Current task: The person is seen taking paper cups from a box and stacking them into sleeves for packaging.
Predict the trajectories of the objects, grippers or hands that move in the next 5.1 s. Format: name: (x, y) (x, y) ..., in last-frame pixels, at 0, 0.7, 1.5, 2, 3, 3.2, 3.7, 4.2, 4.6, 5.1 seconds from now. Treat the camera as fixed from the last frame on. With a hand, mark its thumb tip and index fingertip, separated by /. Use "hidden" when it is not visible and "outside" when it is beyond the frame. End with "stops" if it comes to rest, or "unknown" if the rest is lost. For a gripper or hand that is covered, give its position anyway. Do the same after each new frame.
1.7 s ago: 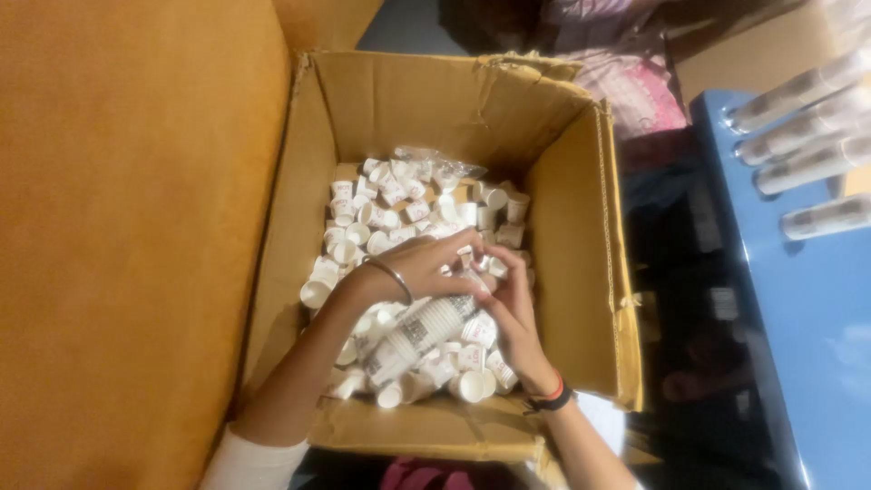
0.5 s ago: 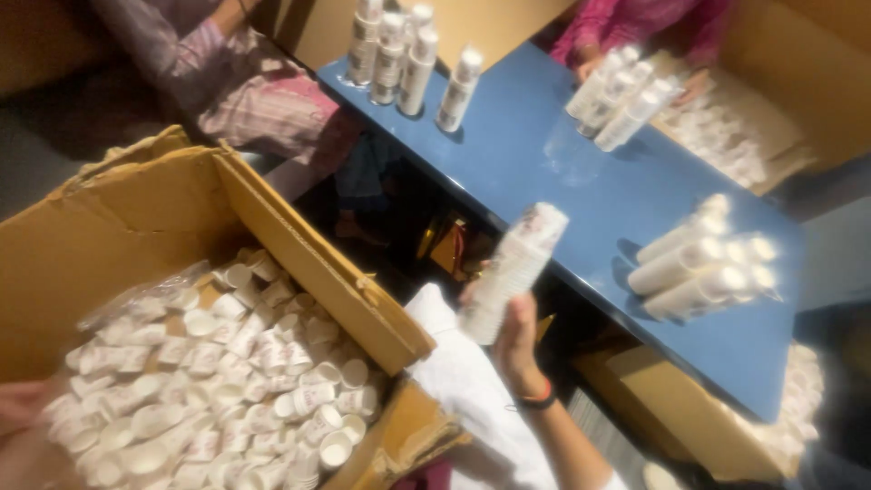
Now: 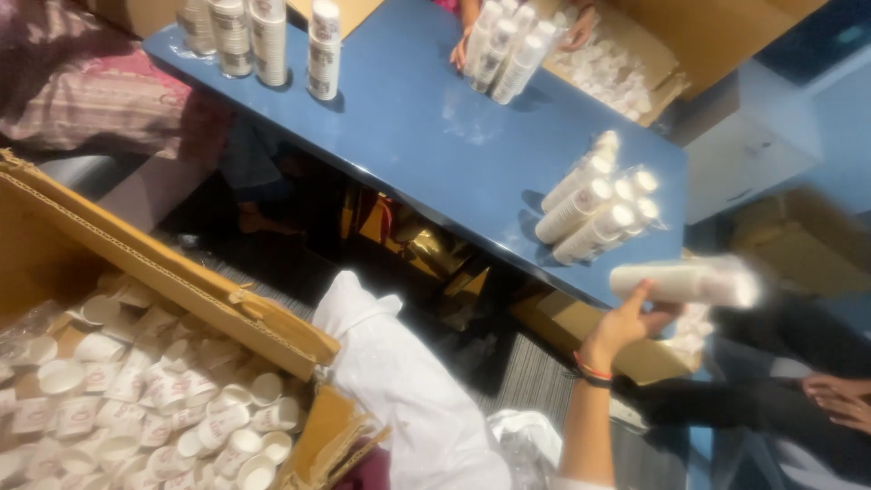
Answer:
sleeved stack of paper cups: (683, 283) (625, 243) (627, 210) hidden hidden hidden hidden hidden hidden hidden
bunch of sleeved cup stacks: (596, 207) (596, 207) (597, 187) hidden hidden hidden hidden hidden hidden hidden
left hand: (645, 303)/(671, 299) (496, 310)/(491, 303) outside outside outside outside outside outside outside outside
right hand: (650, 286)/(684, 289) (561, 241)/(647, 250) (559, 222)/(646, 218) (83, 434)/(34, 387) (166, 392)/(182, 368) (216, 383)/(186, 380) (165, 397)/(194, 378) (131, 411)/(172, 411) (147, 460)/(193, 433) (130, 460)/(167, 448)

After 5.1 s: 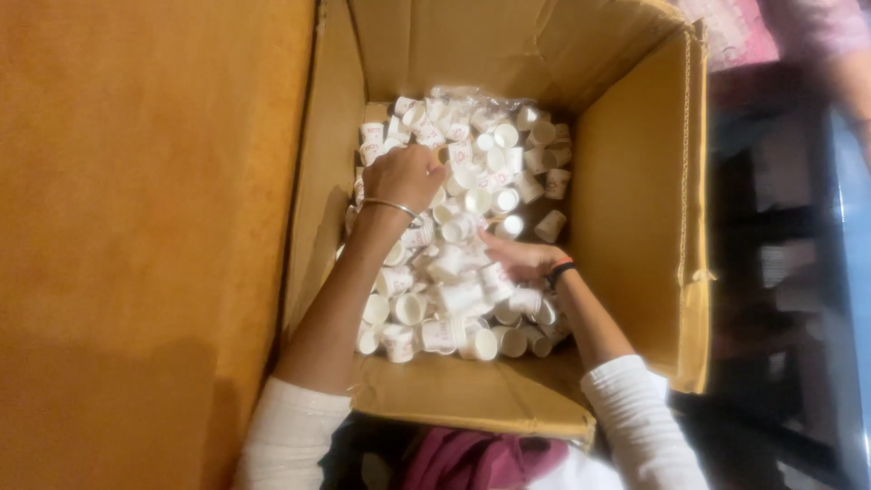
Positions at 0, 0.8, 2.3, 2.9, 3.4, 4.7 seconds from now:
left hand: (445, 168)/(432, 178) (450, 174)/(433, 177) (459, 144)/(428, 123) (458, 147)/(427, 126) (464, 146)/(431, 126) (461, 163)/(425, 136)
right hand: (483, 229)/(471, 238) (439, 282)/(420, 256) (419, 236)/(413, 194) (361, 261)/(357, 240) (391, 204)/(396, 184) (454, 179)/(443, 190)

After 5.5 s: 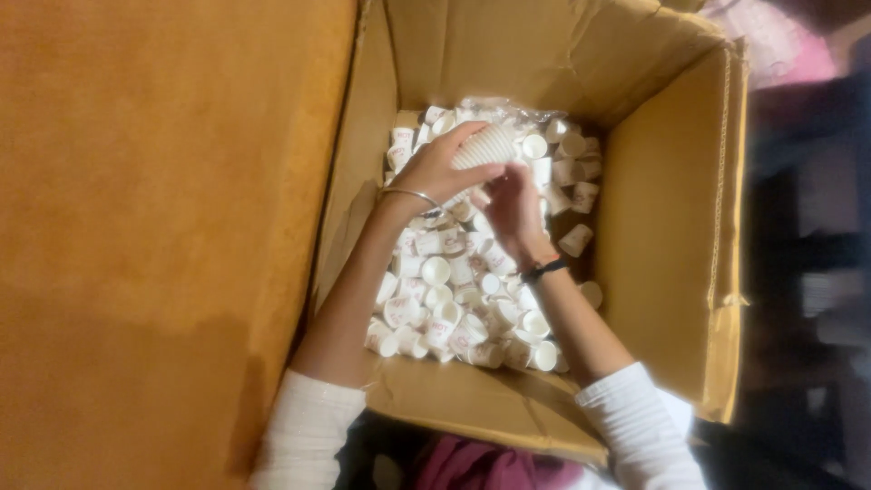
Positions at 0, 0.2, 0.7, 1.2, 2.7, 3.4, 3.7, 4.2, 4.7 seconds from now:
stack of white paper cups: (480, 148) (482, 158) (481, 164) (481, 204) (462, 177) (479, 180) (490, 190) (536, 272) (615, 208)
clear plastic sleeve: (512, 110) (512, 110) (512, 110) (512, 110) (512, 110) (512, 110) (512, 110) (511, 137) (492, 172)
left hand: (501, 175)/(488, 128) (507, 182)/(491, 133) (499, 191)/(486, 140) (452, 231)/(459, 189) (448, 210)/(441, 166) (485, 213)/(473, 176) (507, 204)/(488, 191) (487, 152)/(463, 110) (455, 136)/(455, 128)
right hand: (509, 162)/(495, 174) (399, 262)/(394, 251) (423, 314)/(408, 304) (509, 199)/(511, 189) (475, 218)/(463, 207) (458, 246)/(520, 152) (465, 243)/(522, 154) (508, 301)/(578, 224) (586, 240)/(664, 134)

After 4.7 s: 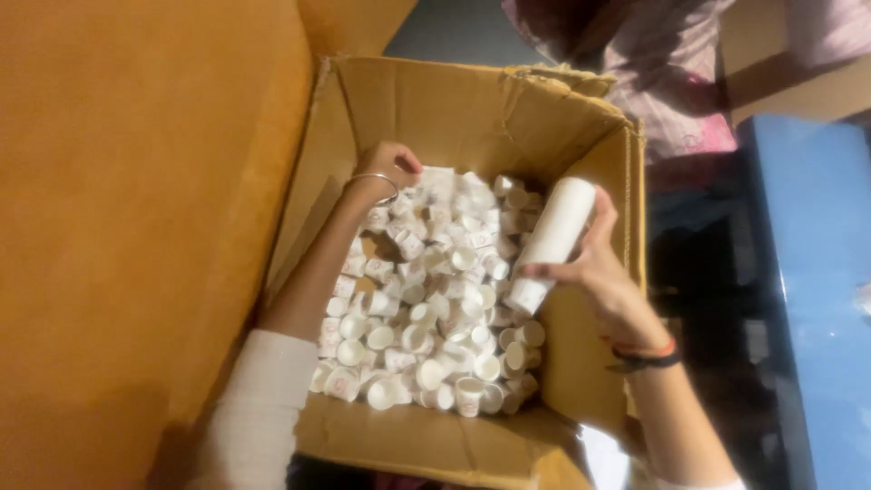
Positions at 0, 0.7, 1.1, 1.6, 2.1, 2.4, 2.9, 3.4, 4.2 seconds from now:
stack of white paper cups: (551, 245) (457, 265) (487, 237) (493, 231) (523, 191) (523, 187) (524, 189) (518, 193) (515, 202)
clear plastic sleeve: (449, 211) (395, 289) (412, 270) (415, 262) (412, 264) (416, 266) (421, 270) stops
left hand: (416, 178)/(415, 172) (421, 222)/(426, 221) (423, 248)/(438, 219) (438, 239)/(441, 237) (419, 235)/(415, 230) (410, 237)/(433, 233) (429, 238)/(446, 229) (432, 247)/(443, 231) (417, 237)/(442, 228)
right hand: (526, 274)/(590, 181) (463, 311)/(456, 196) (482, 278)/(496, 165) (484, 270)/(507, 166) (496, 231)/(576, 144) (488, 233)/(578, 149) (480, 239)/(596, 170) (476, 234)/(578, 164) (497, 217)/(563, 167)

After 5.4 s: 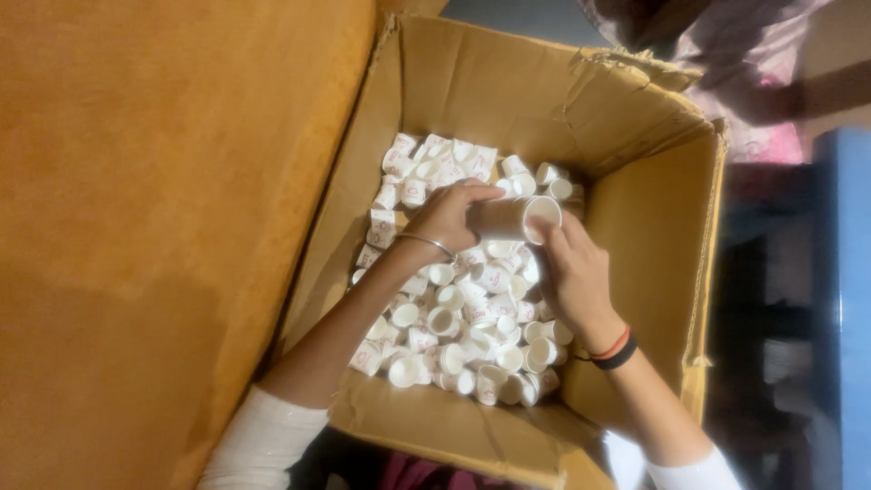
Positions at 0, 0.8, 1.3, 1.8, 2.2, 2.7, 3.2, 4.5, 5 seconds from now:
stack of white paper cups: (514, 219) (496, 240) (516, 256) (470, 289) (472, 276) (483, 279) (538, 241) outside outside
clear plastic sleeve: (487, 253) (490, 256) (505, 270) (466, 293) (468, 282) (483, 282) (540, 243) outside outside
left hand: (473, 236)/(503, 195) (520, 230)/(526, 172) (531, 282)/(541, 221) (522, 272)/(527, 215) (526, 258)/(512, 203) (514, 219)/(487, 221) (483, 183)/(494, 210) unknown
right hand: (533, 241)/(538, 226) (517, 247)/(507, 228) (541, 235)/(560, 210) (510, 274)/(531, 209) (521, 259)/(560, 204) (529, 248)/(560, 194) (500, 268)/(514, 210) outside outside

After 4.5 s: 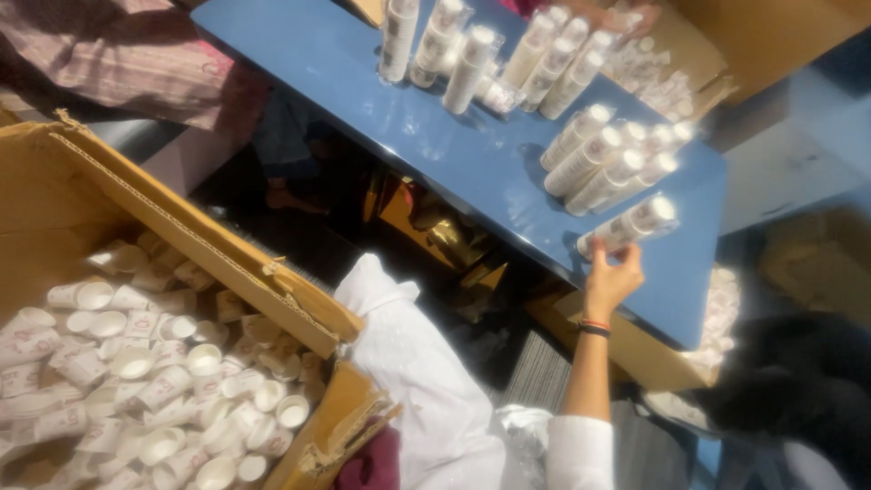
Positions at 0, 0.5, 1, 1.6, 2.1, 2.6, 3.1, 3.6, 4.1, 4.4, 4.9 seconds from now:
few nested paper cups with pink print: hidden hidden hidden hidden hidden hidden hidden hidden (56, 463) (31, 479) (48, 474)
right hand: (596, 236)/(616, 245) (616, 251)/(642, 254) (183, 398)/(189, 368) (263, 348)/(291, 338) (159, 446)/(210, 422) (126, 332)/(125, 296) (142, 346)/(151, 318) (154, 483)/(174, 471) outside/(109, 481) outside (43, 469)/(66, 465)

